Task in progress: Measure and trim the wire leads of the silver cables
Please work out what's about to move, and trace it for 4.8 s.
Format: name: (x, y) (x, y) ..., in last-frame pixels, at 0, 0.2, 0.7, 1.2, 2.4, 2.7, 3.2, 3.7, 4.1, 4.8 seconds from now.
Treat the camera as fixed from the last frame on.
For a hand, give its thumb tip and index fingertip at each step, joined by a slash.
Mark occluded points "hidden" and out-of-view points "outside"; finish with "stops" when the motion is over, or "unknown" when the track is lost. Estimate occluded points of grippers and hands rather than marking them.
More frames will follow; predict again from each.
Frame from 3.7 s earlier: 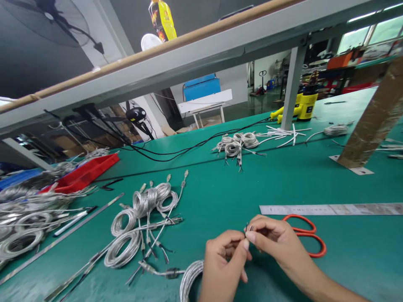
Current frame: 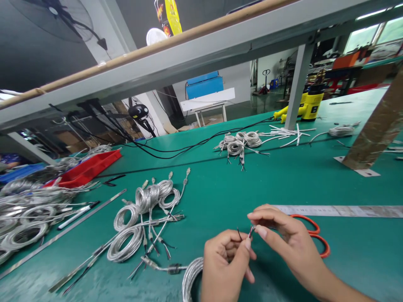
left hand: (253, 238)/(253, 244) (253, 237)/(252, 244) (248, 233)/(249, 238) (243, 231)/(245, 234) (242, 231)/(245, 233) (244, 231)/(243, 227) (243, 235)/(246, 236) (247, 233)/(248, 238) (248, 232)/(250, 239) (251, 235)/(249, 241)
right hand: (255, 226)/(249, 219) (260, 228)/(253, 232) (258, 228)/(251, 217) (234, 262)/(237, 264) (235, 271)/(237, 273) (236, 259)/(238, 263) (239, 250)/(239, 250) (247, 231)/(242, 231) (248, 231)/(247, 236) (247, 233)/(251, 240)

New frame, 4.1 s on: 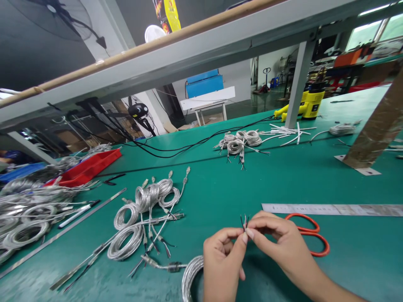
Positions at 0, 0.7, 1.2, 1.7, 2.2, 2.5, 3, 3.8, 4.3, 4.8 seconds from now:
orange-handled scissors: (304, 232) (304, 232) (304, 232) (304, 232) (304, 232) (304, 232) (304, 232) (304, 232) (304, 232) (295, 232)
left hand: (247, 231)/(249, 238) (250, 234)/(248, 239) (254, 242)/(250, 244) (250, 234)/(251, 240) (243, 234)/(246, 237) stops
right hand: (247, 229)/(246, 234) (246, 231)/(250, 239) (247, 230)/(249, 235) (249, 228)/(250, 231) (245, 238)/(241, 234) (237, 255)/(231, 256) (235, 267)/(232, 272) (232, 277)/(225, 266) (256, 232)/(247, 233) (316, 235)/(293, 226)

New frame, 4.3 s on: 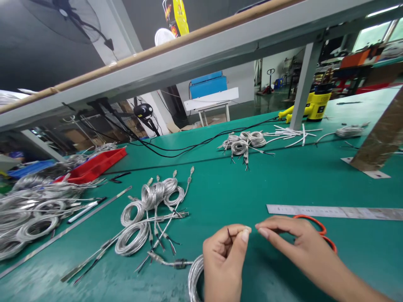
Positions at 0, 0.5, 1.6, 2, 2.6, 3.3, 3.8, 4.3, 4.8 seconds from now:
orange-handled scissors: (320, 233) (301, 233) (289, 260) (293, 262) (293, 263) (300, 263) stops
left hand: (249, 229)/(252, 232) (250, 232)/(252, 234) (261, 244)/(266, 253) (264, 246)/(269, 255) (263, 244)/(268, 254) (267, 250)/(274, 260) (266, 250)/(273, 261) (264, 249)/(272, 260) (266, 251)/(274, 263)
right hand: (262, 231)/(253, 232) (322, 237)/(298, 228) (268, 271)/(290, 272) (270, 273)/(293, 271) (269, 273)/(298, 273) (279, 271)/(307, 266) (281, 272)/(309, 268) (281, 275)/(304, 265) (280, 273)/(311, 269)

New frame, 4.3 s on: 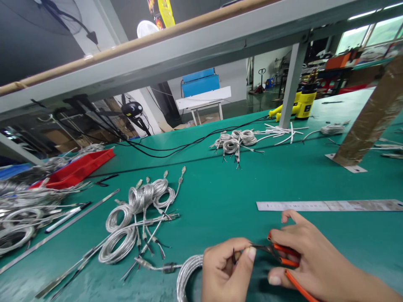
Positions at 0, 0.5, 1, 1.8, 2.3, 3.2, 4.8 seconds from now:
coiled silver cable: (186, 271) (187, 270) (186, 271) (189, 271) (188, 270) (190, 268) (198, 274)
orange-handled scissors: (286, 260) (287, 261) (278, 258) (272, 247) stops
wide steel ruler: (331, 206) (331, 206) (331, 206) (331, 206) (331, 206) (342, 230) (335, 222)
left hand: (251, 249)/(259, 258) (253, 250)/(261, 262) (250, 242)/(254, 248) (263, 257)/(268, 268) (263, 251)/(262, 266) (259, 245)/(255, 260) (267, 261)/(263, 274)
right hand: (268, 272)/(290, 261) (268, 271)/(296, 264) (269, 256)/(275, 257) (267, 249)/(274, 262) (274, 214)/(271, 209) (273, 205)/(293, 225) (277, 225)/(305, 238)

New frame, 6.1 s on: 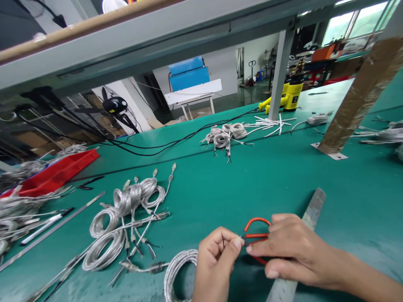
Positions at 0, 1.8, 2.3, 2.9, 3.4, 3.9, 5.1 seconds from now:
wide steel ruler: (300, 242) (323, 211) (322, 211) (321, 212) (320, 216) (305, 244) (329, 206)
left hand: (242, 235)/(242, 250) (260, 262)/(258, 275) (257, 259)/(259, 272) (251, 263)/(258, 273) (247, 234)/(244, 250) (251, 237)/(247, 254) (247, 237)/(245, 253)
right hand: (267, 274)/(248, 255) (267, 223)/(296, 229) unknown

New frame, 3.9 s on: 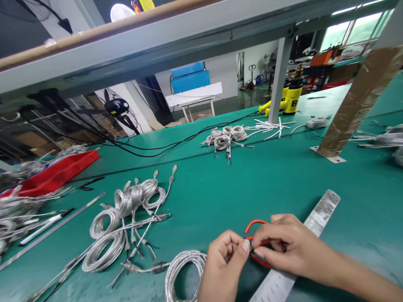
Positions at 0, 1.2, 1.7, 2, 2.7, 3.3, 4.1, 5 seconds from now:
coiled silver cable: (185, 275) (182, 275) (185, 276) (185, 275) (185, 276) (185, 275) (177, 273) (175, 273)
wide steel ruler: (303, 244) (327, 208) (327, 216) (328, 215) (328, 217) (331, 212) (323, 210) (323, 210)
left hand: (251, 238)/(247, 256) (247, 238)/(245, 254) (253, 251)/(252, 265) (255, 255)/(256, 268) (254, 255)/(256, 268) (257, 254)/(254, 249) (256, 251)/(240, 247) (239, 234)/(247, 243)
right hand: (258, 249)/(255, 251) (273, 207)/(299, 219) (267, 212)/(295, 223) (266, 213)/(296, 222) (266, 214)/(296, 223) (268, 199)/(291, 214) (245, 239)/(246, 249) (239, 238)/(233, 235)

